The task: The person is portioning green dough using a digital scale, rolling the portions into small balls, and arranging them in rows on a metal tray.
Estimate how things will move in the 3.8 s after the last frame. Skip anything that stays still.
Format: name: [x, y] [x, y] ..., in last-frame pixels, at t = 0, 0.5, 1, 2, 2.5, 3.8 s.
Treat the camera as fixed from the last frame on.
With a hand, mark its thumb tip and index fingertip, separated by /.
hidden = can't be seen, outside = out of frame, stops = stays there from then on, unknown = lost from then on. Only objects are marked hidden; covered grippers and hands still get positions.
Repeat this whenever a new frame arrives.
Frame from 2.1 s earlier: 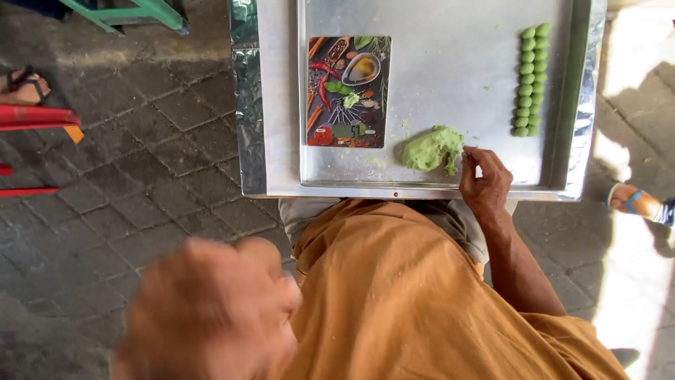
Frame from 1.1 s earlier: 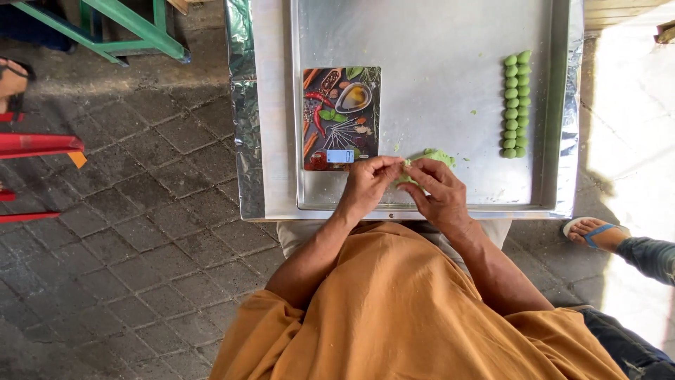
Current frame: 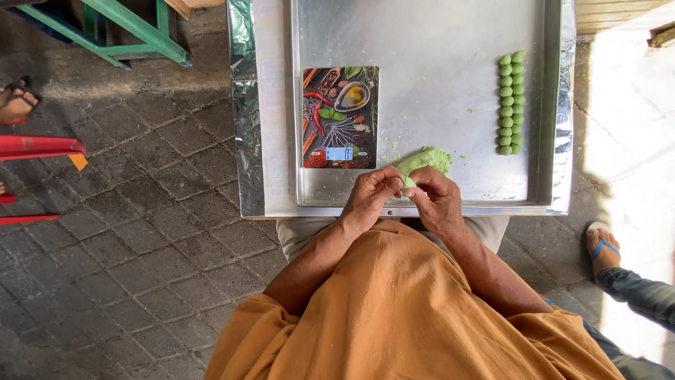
left hand: [401, 181]/[406, 181] [395, 189]/[401, 178] [395, 185]/[389, 175] [407, 193]/[391, 163] [403, 183]/[397, 170] [397, 176]/[402, 164]
right hand: [407, 189]/[408, 181] [403, 187]/[404, 184] [399, 190]/[396, 191] [411, 183]/[408, 175] [407, 179]/[397, 171] [415, 169]/[408, 168]

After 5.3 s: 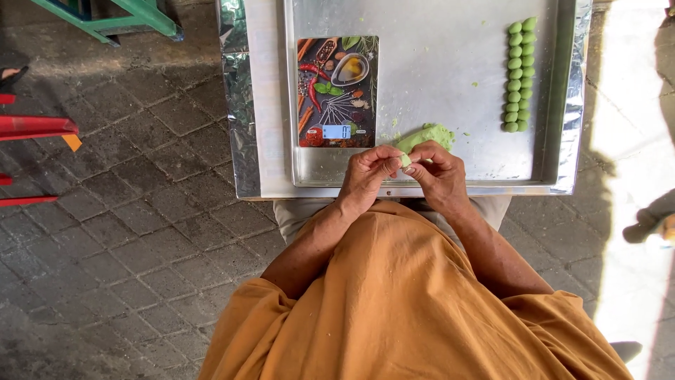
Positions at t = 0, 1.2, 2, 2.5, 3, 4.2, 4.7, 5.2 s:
small green dough portion: [405, 160] [412, 162] [406, 157] [405, 162] [418, 165] [410, 166] [406, 161] [405, 159]
left hand: [400, 160]/[401, 154] [407, 163]/[415, 152] [400, 160]/[403, 152] [401, 166]/[409, 154] [412, 163]/[420, 172] [409, 175]/[411, 157] [400, 163]/[406, 155] [406, 163]/[409, 150]
right hand: [405, 165]/[409, 158] [418, 153]/[409, 168] [406, 164]/[411, 148] [404, 169]/[411, 162] [419, 168]/[415, 161] [416, 161]/[411, 177] [405, 163]/[410, 151] [421, 158]/[411, 158]

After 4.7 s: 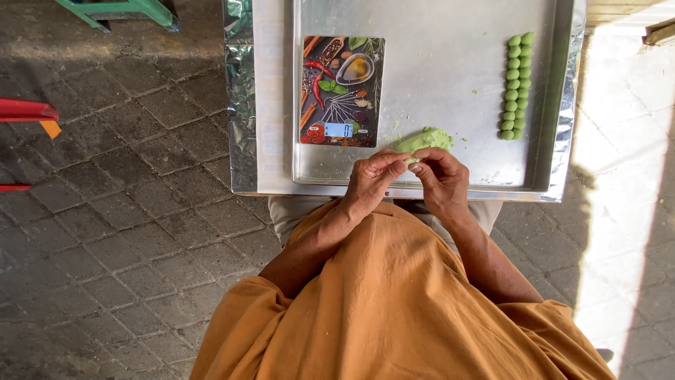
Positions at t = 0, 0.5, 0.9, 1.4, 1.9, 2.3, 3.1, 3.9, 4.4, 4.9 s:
small green dough portion: [411, 161] [409, 159] [411, 167] [409, 161] [409, 163] [421, 165] [422, 172] [408, 169] [402, 160] [409, 171]
left hand: [406, 162]/[412, 155] [412, 163]/[414, 150] [404, 161]/[408, 152] [403, 160]/[407, 158] [403, 160]/[406, 161] [417, 168]/[421, 172] [411, 166]/[414, 173] [407, 173]/[404, 159] [395, 162]/[399, 150] [400, 157]/[407, 170]
right hand: [410, 163]/[415, 152] [425, 159]/[414, 159] [413, 171]/[418, 163] [412, 161]/[420, 155] [411, 168]/[414, 162] [424, 165]/[421, 158] [416, 176]/[434, 152] [411, 168]/[406, 162] [409, 166]/[404, 155] [404, 178]/[407, 158]

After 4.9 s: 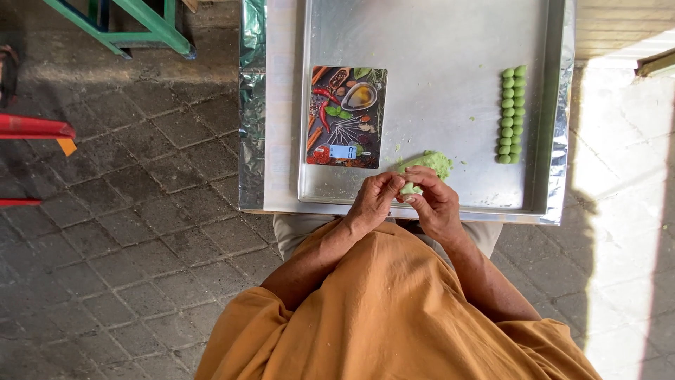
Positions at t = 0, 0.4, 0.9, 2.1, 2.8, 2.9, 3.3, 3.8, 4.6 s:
small green dough portion: [409, 190] [417, 180] [413, 192] [400, 186] [414, 179] [413, 181] [408, 177] [409, 178] [405, 174]
left hand: [401, 176]/[408, 189] [409, 178]/[410, 192] [412, 181]/[412, 194] [393, 175]/[398, 193] [408, 179]/[407, 185] [409, 180]/[406, 159] [411, 180]/[410, 174] [402, 174]/[404, 175] [398, 172]/[404, 167]
right hand: [405, 196]/[407, 177] [425, 184]/[419, 171] [413, 202]/[424, 182] [399, 191]/[399, 177] [415, 182]/[416, 175] [414, 182]/[411, 180] [411, 186]/[414, 173] [412, 174]/[422, 163] [415, 174]/[416, 169]

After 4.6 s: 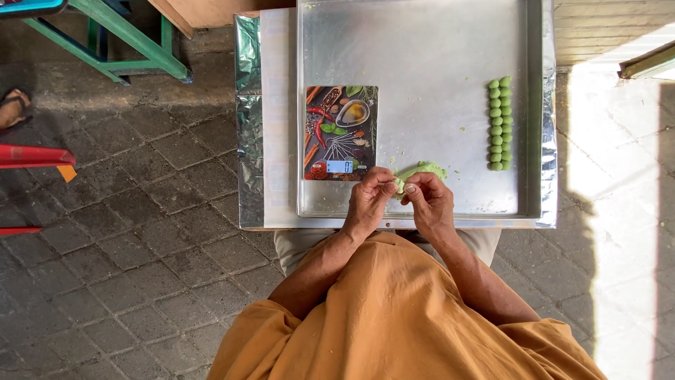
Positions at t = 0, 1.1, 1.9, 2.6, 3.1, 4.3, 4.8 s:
small green dough portion: [400, 186] [412, 192] [403, 202] [408, 197] [410, 191] [398, 191] [399, 191]
left hand: [394, 184]/[398, 178] [410, 195]/[411, 187] [395, 197]/[398, 209] [405, 195]/[403, 199] [415, 193]/[416, 180] [392, 190]/[393, 176] [398, 192]/[404, 186]
right hand: [410, 185]/[411, 180] [425, 191]/[411, 185] [403, 207]/[404, 193] [408, 202]/[411, 194] [415, 196]/[410, 188] [403, 191]/[413, 177] [398, 195]/[402, 178]

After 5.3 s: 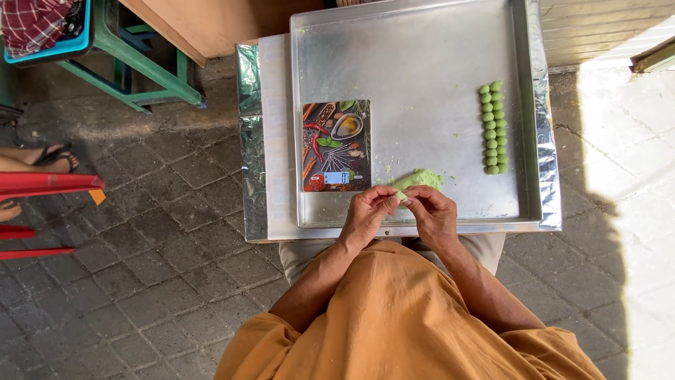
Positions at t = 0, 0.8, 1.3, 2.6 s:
left hand: [398, 199]/[398, 192] [395, 204]/[392, 192] [383, 197]/[387, 189] [376, 230]/[396, 162]
right hand: [404, 199]/[406, 193] [396, 200]/[392, 193] [394, 199]/[394, 188] [376, 241]/[380, 168]

